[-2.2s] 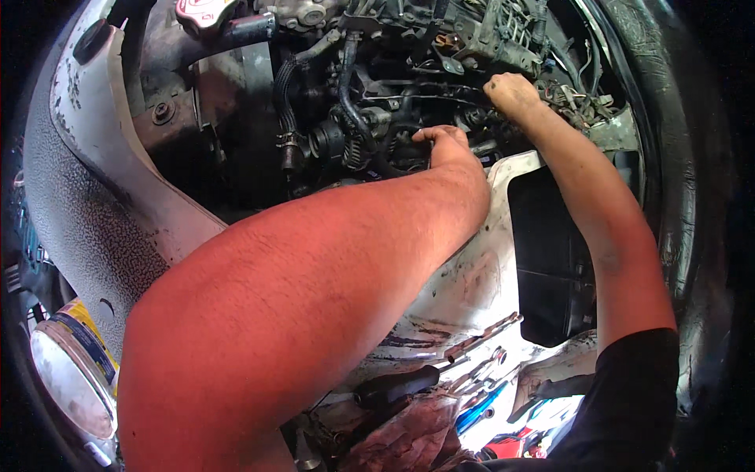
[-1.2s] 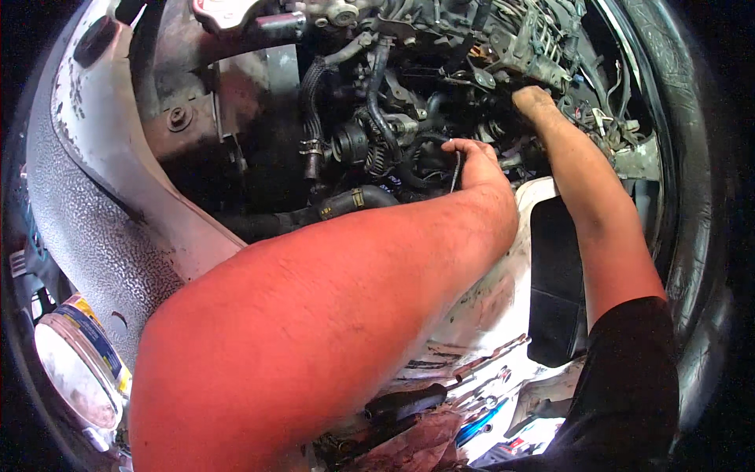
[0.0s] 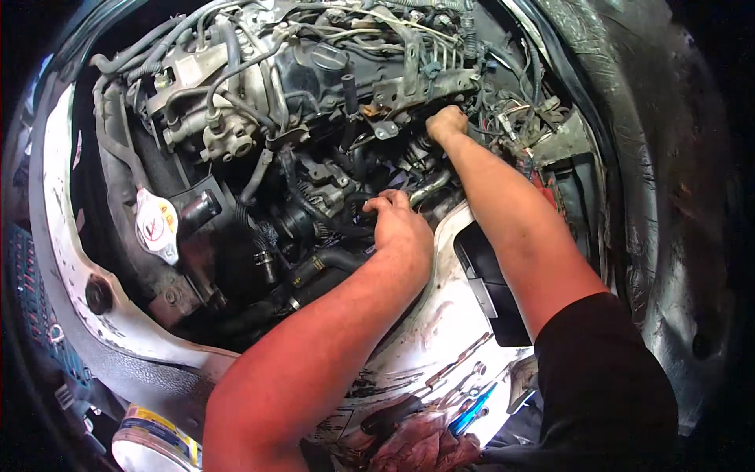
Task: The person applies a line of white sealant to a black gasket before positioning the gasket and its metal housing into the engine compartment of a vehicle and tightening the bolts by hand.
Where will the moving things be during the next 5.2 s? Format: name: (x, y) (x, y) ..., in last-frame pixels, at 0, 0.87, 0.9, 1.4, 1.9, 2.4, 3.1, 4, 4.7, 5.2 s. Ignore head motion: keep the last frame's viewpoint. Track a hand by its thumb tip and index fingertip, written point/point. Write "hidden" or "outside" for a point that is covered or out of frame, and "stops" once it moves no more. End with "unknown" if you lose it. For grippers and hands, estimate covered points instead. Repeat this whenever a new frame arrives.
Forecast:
thin bent metal pipe: hidden hidden hidden (385, 120) (374, 114) (363, 109) hidden hidden (355, 133) hidden
left hand: (410, 241)/(403, 226) (413, 244)/(416, 217) (416, 242)/(415, 216) (414, 249)/(411, 220) (411, 254)/(407, 227) (415, 246)/(412, 228) (408, 160)/(395, 152) (392, 152)/(391, 152) (396, 140)/(397, 138) (394, 119)/(389, 114)
right hand: (437, 115)/(445, 119) (453, 100)/(448, 103) (457, 99)/(452, 102) (461, 108)/(460, 107) (450, 115)/(449, 108) (445, 116)/(450, 107) (438, 124)/(442, 113) (455, 118)/(463, 113) (442, 116)/(448, 119) (458, 96)/(453, 103)

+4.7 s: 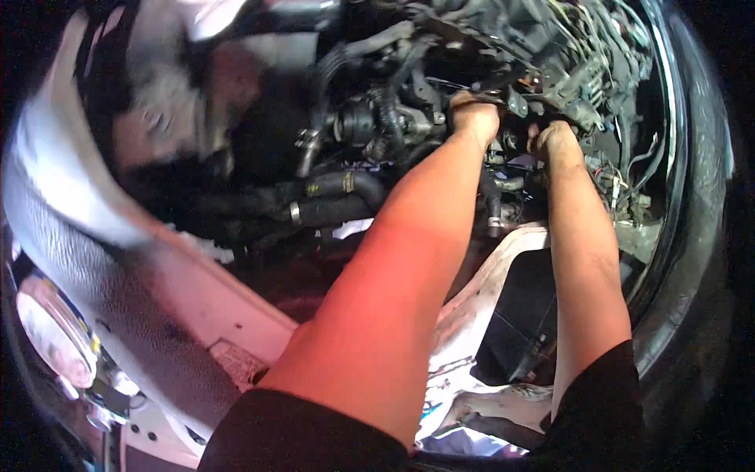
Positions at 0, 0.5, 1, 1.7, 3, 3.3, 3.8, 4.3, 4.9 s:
thin bent metal pipe: (446, 84) hidden hidden hidden (451, 68) hidden hidden hidden hidden
left hand: (485, 117)/(485, 116) (498, 98)/(497, 91) (490, 85)/(488, 85) (473, 71)/(463, 74) (477, 73)/(477, 78) (477, 76)/(477, 85) (487, 82)/(479, 80) (466, 79)/(468, 84) (461, 66)/(460, 73)
right hand: (531, 127)/(534, 133) (556, 122)/(550, 124) (551, 116)/(547, 120) (543, 107)/(536, 100) (536, 106)/(527, 103) (539, 106)/(535, 103) (532, 110)/(525, 108) (511, 100)/(510, 100) (512, 111)/(515, 108)

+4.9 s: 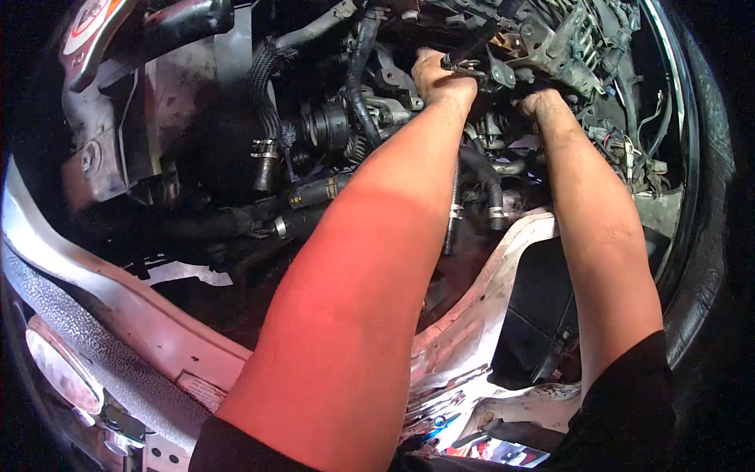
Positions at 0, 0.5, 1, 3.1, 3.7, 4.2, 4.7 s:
left hand: (448, 51)/(448, 58) (446, 57)/(449, 62) (437, 45)/(439, 47) (194, 109)/(233, 21) (230, 74)/(265, 10) (216, 122)/(247, 39) (217, 120)/(244, 39)
right hand: (510, 94)/(513, 90) (510, 91)/(512, 83) (531, 93)/(531, 80) unknown

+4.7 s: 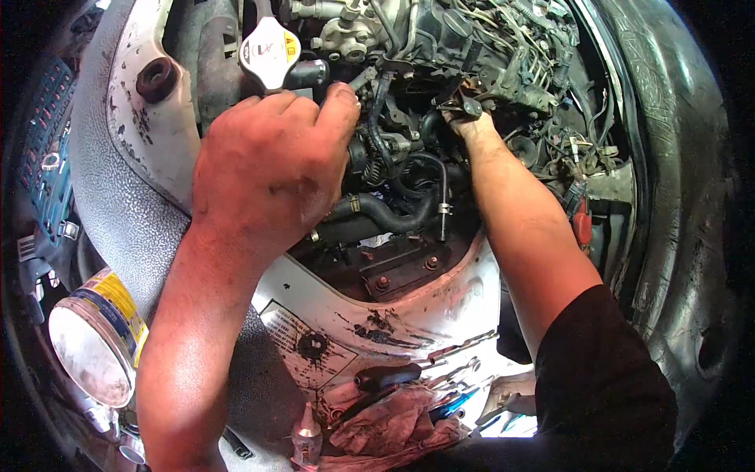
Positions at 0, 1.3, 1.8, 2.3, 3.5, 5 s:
left hand: (320, 135)/(342, 96) (331, 131)/(351, 94) (447, 169)/(439, 159) (445, 113)/(444, 114) (449, 105)/(454, 106) (442, 104)/(438, 105)
right hand: (466, 88)/(455, 86) (473, 99)/(461, 99) (460, 102)/(451, 97) (451, 133)/(453, 131) (517, 118)/(508, 112) (511, 102)/(497, 93)

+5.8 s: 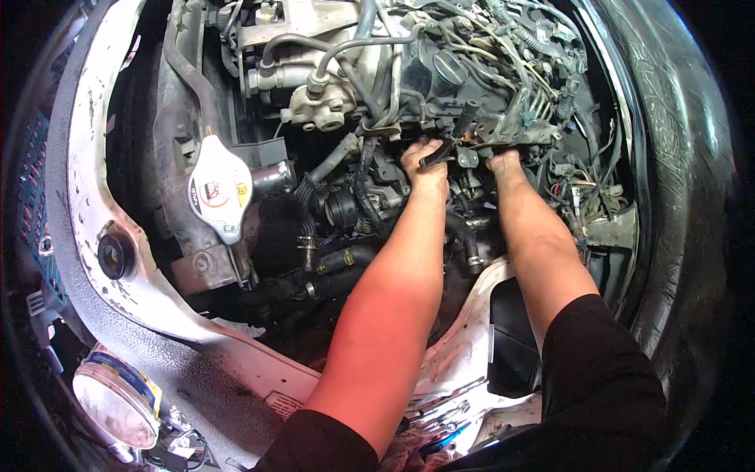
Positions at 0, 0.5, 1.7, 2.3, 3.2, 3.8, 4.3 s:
thin bent metal pipe: hidden hidden (476, 182) (502, 180) (626, 314) (595, 302) (543, 234)
left hand: (438, 136)/(430, 138) (438, 135)/(431, 137) (432, 150)/(434, 153) (470, 173)/(476, 179) (728, 228)/(720, 222) (688, 258)/(672, 225) (540, 235)/(462, 158)
right hand: (508, 122)/(495, 114) (507, 122)/(494, 114) (516, 151)/(519, 155) (601, 259)/(608, 255) outside/(433, 468) (647, 289)/(624, 259) (620, 209)/(591, 196)

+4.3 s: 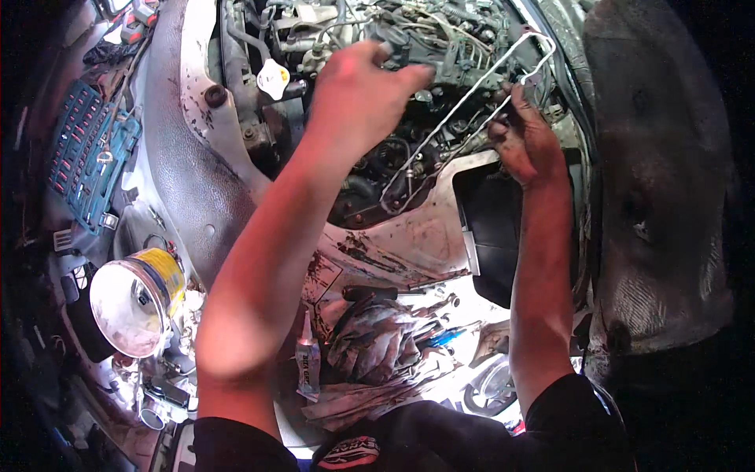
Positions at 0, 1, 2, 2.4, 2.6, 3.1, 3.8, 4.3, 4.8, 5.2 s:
thin bent metal pipe: (472, 118) (469, 116) (451, 118) (455, 105) (453, 99) (445, 97) (411, 105) hidden hidden hidden
left hand: (428, 76)/(390, 61) (425, 114)/(430, 119) (426, 113)/(421, 113) (416, 104)/(416, 99) (417, 102)/(416, 96) (423, 104)/(417, 100) (415, 106)/(421, 95) (408, 103)/(411, 97) (405, 91)/(407, 88) (405, 88)/(405, 84)
right hand: (523, 88)/(501, 88) (514, 96)/(505, 100) (483, 114)/(471, 111) (480, 106)/(474, 102) (477, 105)/(474, 101) (473, 99)/(468, 100) (476, 96)/(469, 97) (472, 98)/(463, 96) (478, 97)/(471, 94) (476, 97)/(471, 94)

